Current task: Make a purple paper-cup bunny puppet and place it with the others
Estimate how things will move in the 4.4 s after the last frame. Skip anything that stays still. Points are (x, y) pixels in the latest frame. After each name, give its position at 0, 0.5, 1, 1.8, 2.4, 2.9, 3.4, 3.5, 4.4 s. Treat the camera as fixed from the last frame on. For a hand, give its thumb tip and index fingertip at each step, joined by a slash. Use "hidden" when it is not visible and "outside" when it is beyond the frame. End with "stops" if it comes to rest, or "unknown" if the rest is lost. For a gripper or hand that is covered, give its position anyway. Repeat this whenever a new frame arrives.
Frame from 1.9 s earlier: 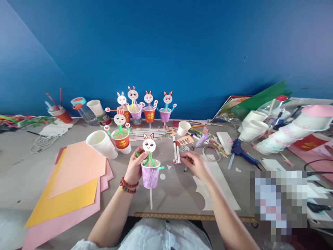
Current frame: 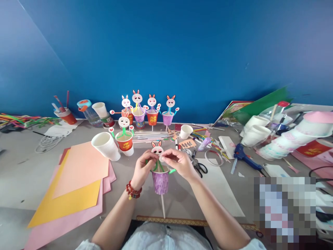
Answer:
left hand: (157, 158)/(159, 160) (162, 159)/(162, 162) (163, 159)/(166, 159) (162, 159)/(166, 160) stops
right hand: (162, 158)/(162, 158) (166, 156)/(165, 157) (168, 157)/(163, 157) (168, 158)/(166, 158) stops

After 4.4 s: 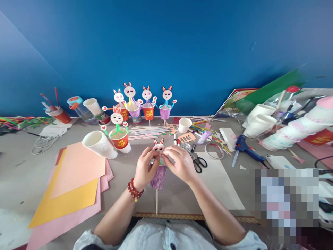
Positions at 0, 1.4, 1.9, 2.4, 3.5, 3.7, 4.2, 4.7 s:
purple paper-cup bunny puppet with green straw arms: (158, 176) (157, 179) (160, 179) (168, 177) (167, 174) (169, 173) (166, 173) (165, 175)
round white paper paw with red mark: (160, 153) (158, 153) (160, 154) (166, 152) (165, 155) (168, 152) (171, 148) (155, 151)
left hand: (157, 157)/(161, 158) (155, 153)/(156, 157) (156, 156)/(157, 154) (162, 161)/(162, 152) (161, 159)/(160, 156) (159, 162)/(154, 150) (156, 154)/(160, 157) (156, 154)/(160, 152)
right hand: (164, 155)/(162, 157) (173, 149)/(173, 152) (167, 154)/(165, 156) (170, 151)/(171, 152) (166, 153)/(169, 155) (170, 149)/(172, 151) (174, 147)/(176, 149) (160, 149)/(160, 152)

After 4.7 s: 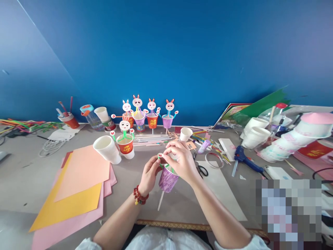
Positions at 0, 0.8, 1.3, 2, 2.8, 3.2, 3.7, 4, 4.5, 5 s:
purple paper-cup bunny puppet with green straw arms: (168, 179) (168, 180) (167, 180) (167, 180) (167, 180) (164, 179) (164, 175) (167, 173) (164, 173) (163, 174)
round white paper paw with red mark: (160, 156) (161, 153) (160, 154) (159, 155) (160, 155) (156, 153) (153, 152) (149, 155) (144, 155) (141, 158)
left hand: (160, 159)/(163, 157) (160, 159)/(165, 158) (160, 159)/(163, 156) (160, 160)/(163, 158) (161, 161)/(164, 157) (158, 158)/(162, 159) (156, 157)/(159, 154) (166, 169)/(163, 156) (163, 170)/(161, 158) (161, 171)/(159, 158)
right hand: (164, 153)/(165, 157) (164, 151)/(165, 155) (162, 153)/(163, 156) (161, 154)/(162, 154) (160, 155)/(161, 157) (190, 152)/(187, 151) (165, 179)/(169, 163) (172, 179)/(173, 160) (176, 170)/(176, 167) (178, 169)/(178, 170)

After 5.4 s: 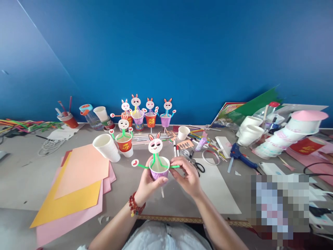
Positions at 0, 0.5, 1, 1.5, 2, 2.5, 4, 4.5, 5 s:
purple paper-cup bunny puppet with green straw arms: (159, 170) (158, 170) (154, 167) (155, 167) (155, 168) (151, 170) (153, 166) (156, 166) (160, 167)
round white paper paw with red mark: (135, 162) (136, 162) (135, 154) (137, 155) (137, 155) (137, 153) (137, 153) (138, 153) (148, 152)
round white paper paw with red mark: (176, 164) (176, 164) (176, 164) (176, 166) (176, 165) (167, 164) (169, 161) (167, 166) (169, 166)
left hand: (165, 176)/(157, 155) (164, 176)/(154, 155) (157, 164)/(154, 155) (158, 164)/(157, 160) (157, 165)/(157, 161) (146, 165)/(159, 160) (153, 162)/(157, 161) (157, 164)/(159, 161) (161, 168)/(154, 167)
right hand: (172, 169)/(172, 168) (173, 170)/(173, 169) (180, 163)/(176, 162) (179, 165)/(176, 166) (177, 165)/(175, 166) (173, 169)/(169, 172) (172, 160)/(171, 160) (170, 165)/(168, 166) (171, 164)/(170, 166)

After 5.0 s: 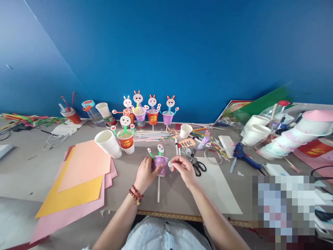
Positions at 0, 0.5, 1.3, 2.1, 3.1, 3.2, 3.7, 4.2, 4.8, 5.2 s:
round white paper paw with red mark: (149, 150) (159, 149) stops
round white paper paw with red mark: (170, 164) (169, 166) (164, 164) (164, 165) (164, 165) (164, 165) (164, 165) (164, 167) (164, 166) (166, 170)
left hand: (161, 165)/(155, 165) (166, 168)/(166, 168) (163, 167)/(164, 170) (162, 168)/(165, 170) (162, 168)/(164, 171) (162, 168)/(165, 171) (162, 168)/(164, 171) (162, 168)/(163, 172) (161, 165)/(162, 170) (164, 167)/(163, 173)
right hand: (172, 163)/(171, 164) (171, 163)/(172, 164) (168, 167)/(165, 168) (168, 167)/(165, 168) (167, 167)/(165, 168) (167, 167)/(165, 168) (168, 168)/(165, 168) (169, 167)/(168, 170) (179, 170)/(180, 171) (170, 168)/(166, 170)

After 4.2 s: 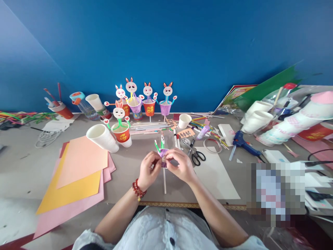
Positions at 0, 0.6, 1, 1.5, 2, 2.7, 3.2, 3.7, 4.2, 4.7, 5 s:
round white paper paw with red mark: (156, 142) (156, 142) (156, 142) (156, 144) (140, 150) (138, 149) (139, 147) stops
round white paper paw with red mark: (163, 159) (163, 158) (165, 162) (181, 148) (174, 156) (178, 151) (182, 148) (177, 146) stops
left hand: (160, 160)/(162, 164) (160, 158)/(160, 163) (163, 160)/(162, 166) (168, 163)/(155, 144) (162, 163)/(152, 143) (161, 164)/(155, 145) stops
right hand: (168, 160)/(166, 162) (178, 162)/(180, 163) (169, 160)/(165, 163) (182, 148)/(183, 150) (177, 157)/(179, 159) (182, 150)/(184, 153) (183, 147)/(184, 149) (179, 143)/(180, 146) stops

